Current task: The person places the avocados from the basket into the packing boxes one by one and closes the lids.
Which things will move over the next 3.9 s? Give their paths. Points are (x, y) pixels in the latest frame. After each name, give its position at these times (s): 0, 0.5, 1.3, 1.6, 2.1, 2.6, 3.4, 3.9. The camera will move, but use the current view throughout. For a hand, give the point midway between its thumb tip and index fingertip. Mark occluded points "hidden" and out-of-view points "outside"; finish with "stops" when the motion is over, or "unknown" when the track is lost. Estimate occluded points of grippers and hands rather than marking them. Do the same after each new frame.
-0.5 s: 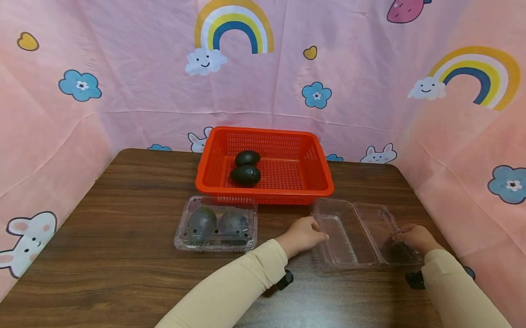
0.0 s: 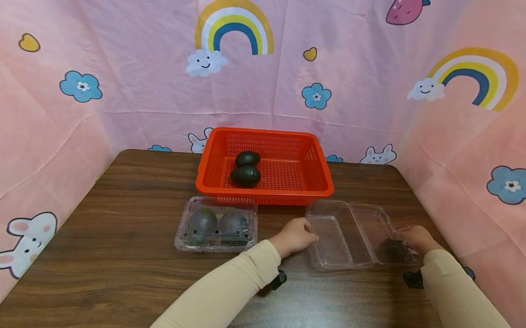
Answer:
open clear plastic clamshell box: (359, 236) (353, 235) (346, 236) (344, 236) (342, 236) (340, 235) (337, 234) (335, 235)
left hand: (306, 238) (299, 238) (289, 237) (286, 238) (282, 238) (281, 238) (275, 236) (275, 227)

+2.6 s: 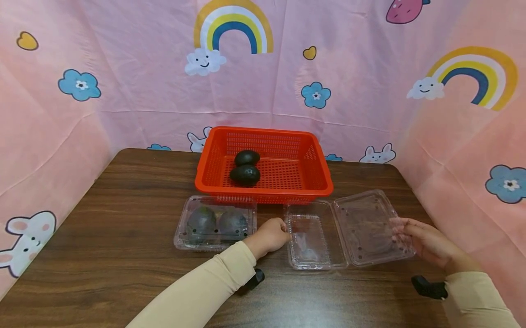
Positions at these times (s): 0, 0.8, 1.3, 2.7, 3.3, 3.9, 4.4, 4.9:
left hand: (280, 237) (274, 235) (274, 226) (252, 208) (240, 190) (231, 170) (227, 154) (229, 142)

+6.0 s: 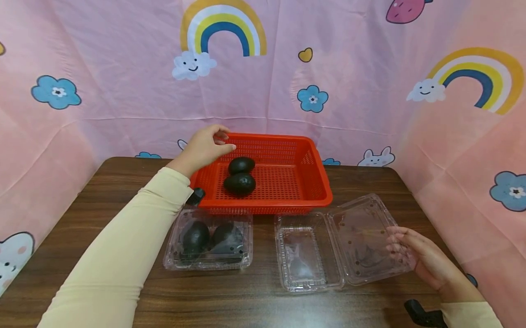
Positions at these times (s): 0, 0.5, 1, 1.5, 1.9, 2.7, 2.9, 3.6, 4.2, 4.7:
left hand: (225, 140) (226, 140) (229, 141) (231, 146) (233, 152) (234, 166) (234, 171) (232, 179) stops

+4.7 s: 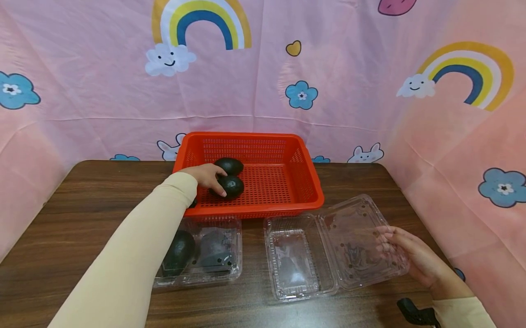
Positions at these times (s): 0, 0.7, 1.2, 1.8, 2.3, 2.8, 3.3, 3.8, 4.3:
dark green avocado: (228, 188) (230, 187) (231, 188) (231, 186) (234, 180) (234, 171) (235, 160) (233, 150) (232, 147)
left hand: (219, 184) (221, 185) (222, 185) (223, 185) (225, 177) (224, 169) (224, 159) (221, 150) (221, 147)

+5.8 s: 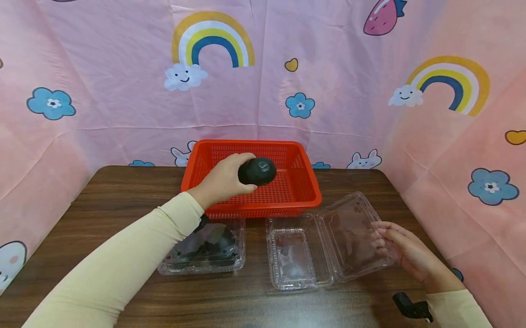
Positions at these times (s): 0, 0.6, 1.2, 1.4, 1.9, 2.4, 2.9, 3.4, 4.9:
dark green avocado: (257, 171) (266, 183) (276, 193) (279, 197) (284, 208) (291, 217) (296, 222) (301, 226) (299, 232)
left hand: (249, 175) (258, 186) (267, 195) (269, 201) (274, 211) (280, 219) (285, 223) (290, 228) (287, 230)

